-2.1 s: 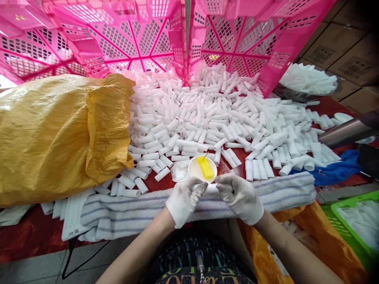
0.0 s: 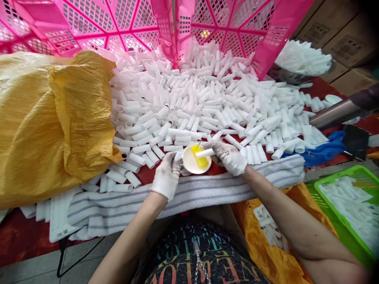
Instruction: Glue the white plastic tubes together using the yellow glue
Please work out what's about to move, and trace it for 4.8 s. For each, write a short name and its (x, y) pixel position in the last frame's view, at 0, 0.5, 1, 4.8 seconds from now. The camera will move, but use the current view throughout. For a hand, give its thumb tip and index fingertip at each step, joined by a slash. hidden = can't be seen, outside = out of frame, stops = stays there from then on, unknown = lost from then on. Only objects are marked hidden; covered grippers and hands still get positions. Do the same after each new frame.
white plastic tube: (205, 153) (205, 158) (205, 161) hidden
right hand: (211, 145)/(204, 148) (209, 157)/(207, 154) (210, 162)/(209, 158) (209, 147)/(209, 133)

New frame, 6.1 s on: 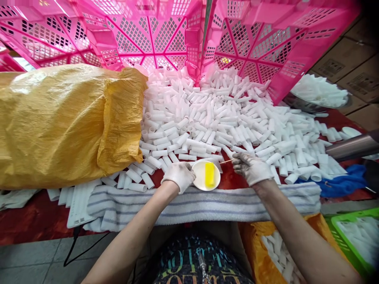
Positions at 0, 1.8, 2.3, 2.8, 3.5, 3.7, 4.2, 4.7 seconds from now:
thin glue applicator stick: (227, 161) (222, 160) hidden hidden (215, 160) stops
white plastic tube: hidden hidden hidden (194, 137) (218, 175) (217, 177) (225, 174) (227, 178)
white plastic tube: hidden hidden hidden hidden hidden (177, 172) (187, 175) (210, 189)
left hand: (191, 171)/(192, 173) (185, 161)/(187, 159) (163, 161)/(171, 156) (168, 167)/(176, 163) (174, 172)/(178, 169) (176, 173)/(177, 168) (194, 178)/(190, 164) (215, 193)/(214, 176)
right hand: (236, 152)/(235, 158) (226, 150)/(222, 154) (199, 156)/(197, 158) (212, 135)/(210, 132) (221, 177)/(220, 169) (221, 179)/(220, 171) (229, 178)/(231, 174) (236, 171)/(231, 172)

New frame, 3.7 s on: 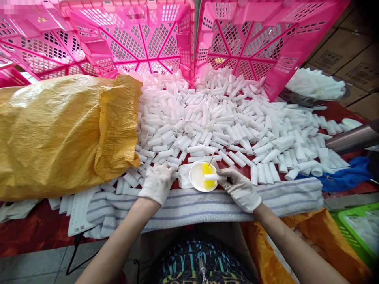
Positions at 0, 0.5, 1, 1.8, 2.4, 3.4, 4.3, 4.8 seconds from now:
white plastic tube: (215, 177) (222, 174) (224, 178) (214, 172) (215, 176) (219, 195) hidden hidden
white plastic tube: (175, 174) (183, 177) (206, 190) (183, 173) (189, 177) (203, 193) hidden hidden
white plastic tube: hidden hidden hidden hidden hidden (247, 159) (247, 159) (234, 159)
left hand: (174, 176)/(175, 171) (190, 180)/(187, 166) (210, 195)/(210, 177) (190, 176)/(187, 168) (196, 178)/(186, 174) (212, 179)/(212, 201) (171, 175)/(166, 169) (172, 172)/(169, 167)
right hand: (218, 179)/(218, 171) (226, 178)/(228, 174) (232, 171)/(228, 172) (220, 170)/(218, 167) (222, 177)/(221, 169) (226, 189)/(229, 195) (314, 231)/(314, 230) (229, 160)/(229, 157)

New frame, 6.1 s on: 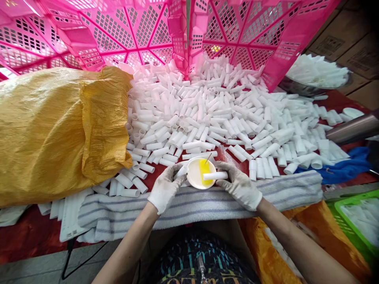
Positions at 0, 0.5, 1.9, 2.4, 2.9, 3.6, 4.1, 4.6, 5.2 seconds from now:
white plastic tube: (216, 176) (229, 172) (218, 198) hidden hidden hidden hidden hidden hidden
white plastic tube: (181, 171) (183, 175) (203, 193) hidden hidden hidden hidden hidden hidden
white plastic tube: (237, 154) (237, 154) (237, 154) (237, 154) (228, 161) (213, 173) (215, 180) (227, 175) (221, 187)
white plastic tube: hidden hidden hidden hidden (169, 168) (172, 174) (171, 171) (192, 178) (202, 187)
left hand: (188, 173)/(186, 166) (191, 178)/(188, 170) (211, 183)/(212, 197) (170, 170)/(176, 163) (172, 170)/(171, 166) (173, 178)/(176, 169) (177, 174)/(179, 168) (196, 183)/(198, 171) (202, 183)/(203, 190)
right hand: (217, 179)/(216, 168) (232, 178)/(235, 174) (218, 199)/(214, 195) unknown

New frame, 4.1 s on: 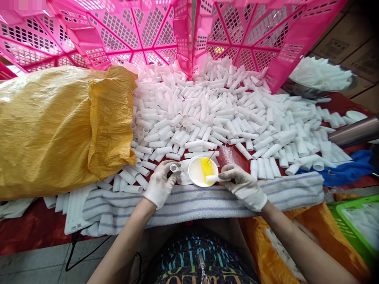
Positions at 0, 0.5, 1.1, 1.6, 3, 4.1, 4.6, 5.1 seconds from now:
white plastic tube: (217, 178) (230, 174) (225, 187) (216, 200) hidden hidden hidden hidden
white plastic tube: (174, 168) (195, 176) (204, 184) (201, 195) hidden hidden hidden hidden
white plastic tube: hidden hidden (259, 172) (259, 172) hidden (215, 173) (224, 179) (217, 199)
white plastic tube: hidden hidden hidden hidden (170, 156) (182, 176) (190, 179) (203, 195)
left hand: (179, 171)/(181, 165) (199, 181)/(200, 169) (204, 180)/(205, 188) (212, 177)/(210, 203) (174, 159)/(172, 154) (183, 179)/(185, 170) (199, 179)/(192, 174) (209, 179)/(210, 198)
right hand: (221, 181)/(222, 177) (236, 164)/(233, 167) (229, 174)/(226, 172) (218, 193)/(223, 196) unknown

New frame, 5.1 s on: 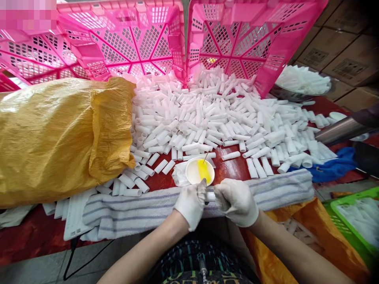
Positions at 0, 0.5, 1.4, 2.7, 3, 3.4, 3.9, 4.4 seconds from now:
white plastic tube: (252, 168) (252, 168) (210, 170) (218, 200) hidden hidden hidden hidden
white plastic tube: hidden (171, 164) (181, 171) (205, 198) hidden hidden hidden hidden
white plastic tube: hidden hidden (249, 168) (249, 168) (249, 168) (240, 167) (209, 165) (210, 174)
white plastic tube: hidden hidden (159, 164) (159, 164) (159, 164) (161, 160) (168, 161) (168, 165)
left hand: (204, 179)/(207, 197) (175, 167)/(173, 159) (183, 175)/(184, 165) (211, 186)/(213, 204) (204, 182)/(203, 181) (165, 168)/(164, 159) (166, 164)/(174, 159) (174, 167)/(169, 161)
right hand: (209, 190)/(217, 200) (258, 173)/(257, 171) (215, 172)/(212, 164) (216, 190)/(220, 201) unknown

